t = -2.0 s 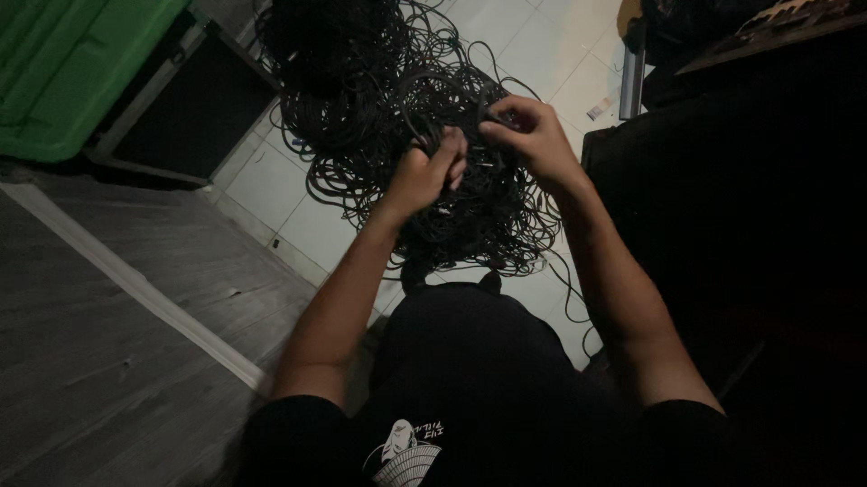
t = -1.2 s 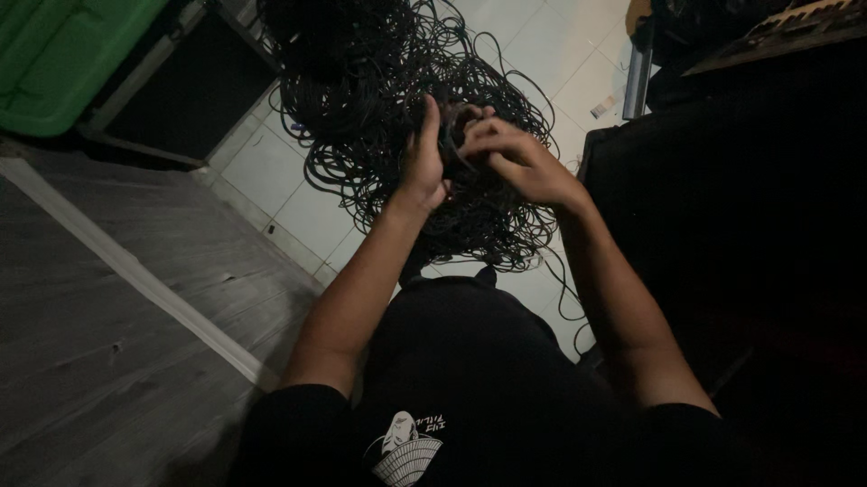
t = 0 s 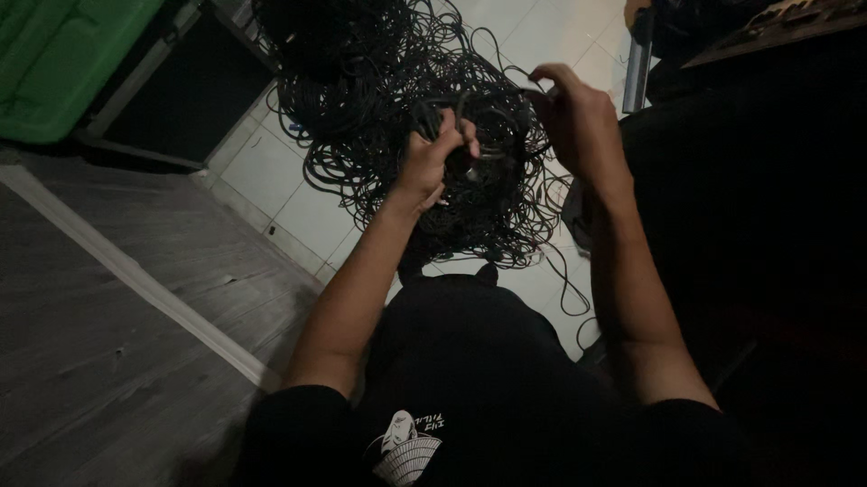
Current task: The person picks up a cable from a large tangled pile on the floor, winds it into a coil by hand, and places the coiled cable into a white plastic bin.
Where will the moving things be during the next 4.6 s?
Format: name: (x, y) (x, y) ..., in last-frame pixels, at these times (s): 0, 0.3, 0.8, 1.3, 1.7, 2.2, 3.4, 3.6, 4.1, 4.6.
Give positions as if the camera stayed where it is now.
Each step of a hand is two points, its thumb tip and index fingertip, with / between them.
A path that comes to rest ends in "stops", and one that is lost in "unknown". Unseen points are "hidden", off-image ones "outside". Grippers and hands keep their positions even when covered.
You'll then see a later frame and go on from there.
black cable with metal connector: (467, 129) (463, 132) (466, 120) (471, 135) (473, 134) (489, 124) (535, 170) (530, 104) (481, 127) (360, 38)
left hand: (463, 132)/(447, 138) (441, 102)/(449, 129) (448, 102)/(487, 115) (452, 109)/(493, 103) (451, 109)/(491, 98) (480, 158)/(474, 153) (531, 205)/(502, 190) (501, 129)/(476, 115) (449, 97)/(464, 119) (328, 22)/(349, 30)
right hand: (529, 104)/(526, 89) (500, 156)/(490, 127) (493, 154)/(477, 127) (472, 172)/(474, 120) (472, 169)/(472, 123) (499, 148)/(497, 130) (549, 192)/(526, 170) (532, 136)/(526, 109) (511, 158)/(510, 141) (457, 213)/(450, 200)

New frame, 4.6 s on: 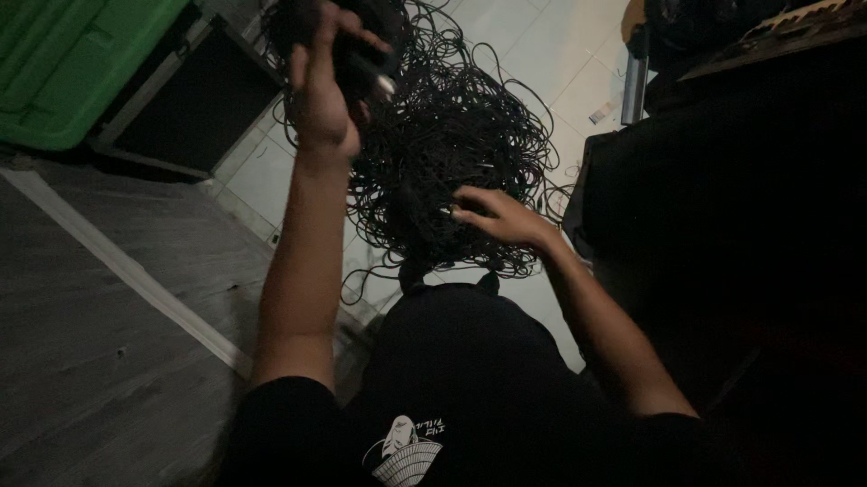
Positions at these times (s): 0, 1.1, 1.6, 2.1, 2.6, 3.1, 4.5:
black cable with metal connector: (359, 47) (368, 51) (404, 90) (446, 111) (392, 77) (397, 76) (465, 81)
left hand: (327, 31)/(348, 39) (303, 47)/(354, 48) (426, 106)/(404, 111) (389, 111)/(429, 154) (324, 86)/(365, 135) (346, 83)/(375, 137) (432, 113)/(458, 133)
right hand: (457, 216)/(450, 203) (473, 186)/(473, 183) (541, 182)/(539, 175) (475, 190)/(480, 174) (466, 162)/(468, 142) (486, 179)/(490, 158) (431, 192)/(433, 175)

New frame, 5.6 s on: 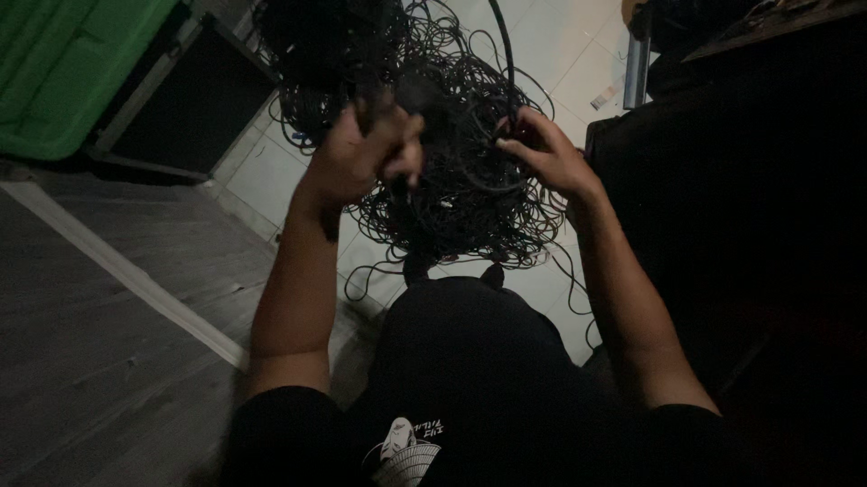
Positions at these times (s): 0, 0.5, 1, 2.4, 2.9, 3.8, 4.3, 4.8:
black cable with metal connector: (413, 108) (455, 124) (463, 129) (451, 127) (472, 139) (546, 145) (549, 137) (638, 85)
left hand: (411, 118)/(408, 151) (467, 134)/(467, 146) (454, 129)/(470, 125) (465, 124)/(488, 96) (484, 164)/(485, 158) (415, 145)/(426, 151) (488, 169)/(489, 146) (429, 156)/(434, 150)
right hand: (501, 143)/(500, 128) (494, 155)/(482, 117) (492, 164)/(471, 131) (468, 171)/(480, 118) (483, 164)/(481, 131) (561, 152)/(549, 139) (573, 146)/(557, 133) (657, 84)/(651, 90)

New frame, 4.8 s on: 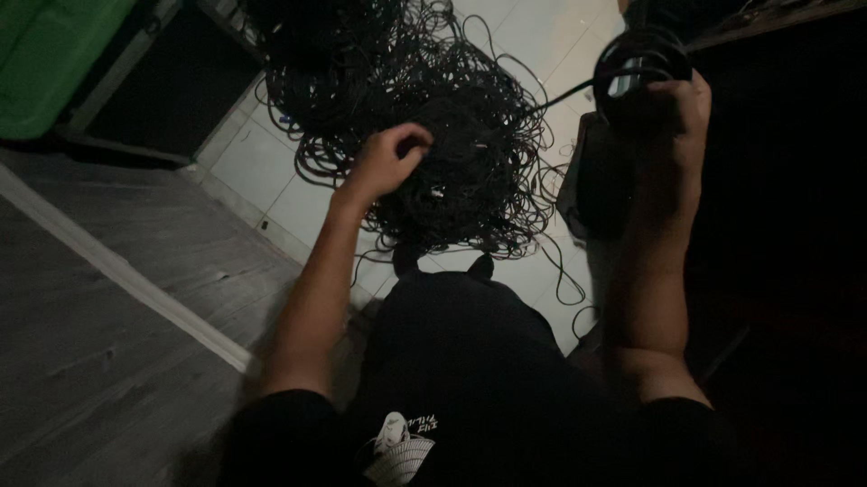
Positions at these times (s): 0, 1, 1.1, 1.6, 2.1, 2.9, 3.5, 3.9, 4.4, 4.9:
black cable with metal connector: (637, 78) (502, 138) (502, 132) (493, 65) (504, 84) (234, 33) (469, 175) (452, 156) (280, 73) (239, 48)
left hand: (422, 149)/(428, 143) (501, 183)/(501, 167) (503, 165)/(500, 146) (477, 81)/(492, 95) (470, 103)/(482, 104) (179, 22)/outside (464, 169)/(458, 189) (405, 163)/(407, 188) (187, 50)/(255, 78) (145, 19)/(223, 44)
right hand: (657, 78)/(651, 84) (523, 163)/(517, 137) (524, 149)/(516, 124) (482, 103)/(499, 70) (469, 120)/(476, 86) (498, 188)/(512, 193) (566, 99)/(576, 97) (484, 158)/(484, 152) (443, 183)/(439, 153) (485, 165)/(490, 141)

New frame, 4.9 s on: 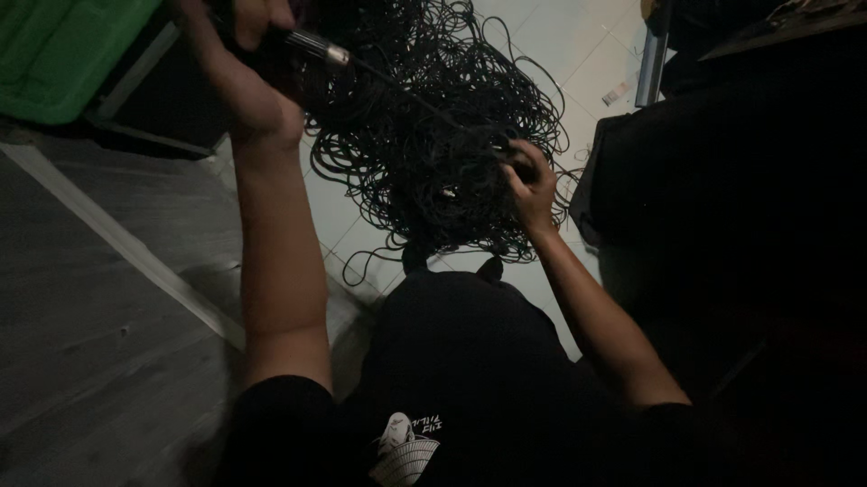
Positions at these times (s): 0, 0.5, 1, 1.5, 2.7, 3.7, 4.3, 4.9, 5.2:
black cable with metal connector: (268, 41) (258, 52) (331, 41) (414, 86) (296, 65) (500, 149) (461, 102) (457, 108) (490, 148)
left hand: (181, 8)/(254, 35) (185, 30)/(244, 36) (268, 15)/(326, 40) (426, 105)/(405, 123) (177, 44)/(246, 85) (491, 156)/(488, 167) (416, 89)/(437, 117) (464, 120)/(464, 129) (484, 156)/(485, 166)
right hand: (502, 167)/(509, 143) (533, 175)/(536, 161) (429, 157)/(428, 156) (534, 131)/(525, 110) (497, 130)/(499, 137) (430, 126)/(411, 94) (477, 107)/(486, 125) (516, 133)/(523, 130) (504, 111)/(505, 121)

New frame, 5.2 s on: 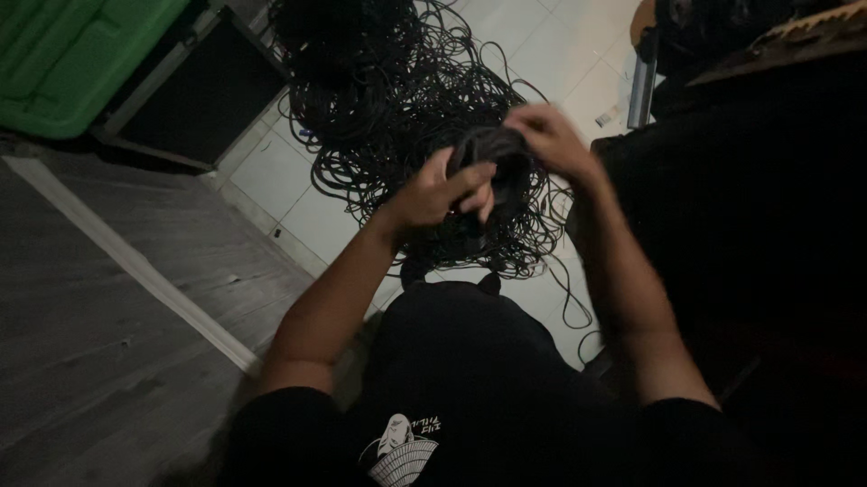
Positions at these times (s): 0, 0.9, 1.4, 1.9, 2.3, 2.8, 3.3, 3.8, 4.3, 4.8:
black cable with metal connector: (490, 162) (425, 100) (501, 161) (480, 153) (470, 174) (462, 159) (478, 163) (388, 54) (507, 190) (356, 36)
left hand: (486, 170)/(486, 180) (439, 101)/(433, 107) (501, 177)/(494, 186) (485, 173)/(485, 179) (472, 209)/(456, 199) (456, 191)/(453, 166) (474, 184)/(474, 184) (360, 46)/(381, 49) (497, 169)/(496, 192) (339, 38)/(373, 31)
right hand: (504, 127)/(505, 137) (497, 207)/(504, 212) (506, 143)/(486, 134) (483, 169)/(467, 151) (464, 183)/(456, 155) (471, 167)/(458, 143) (487, 177)/(472, 152) (471, 220)/(478, 229) (541, 125)/(554, 125) (472, 200)/(475, 211)

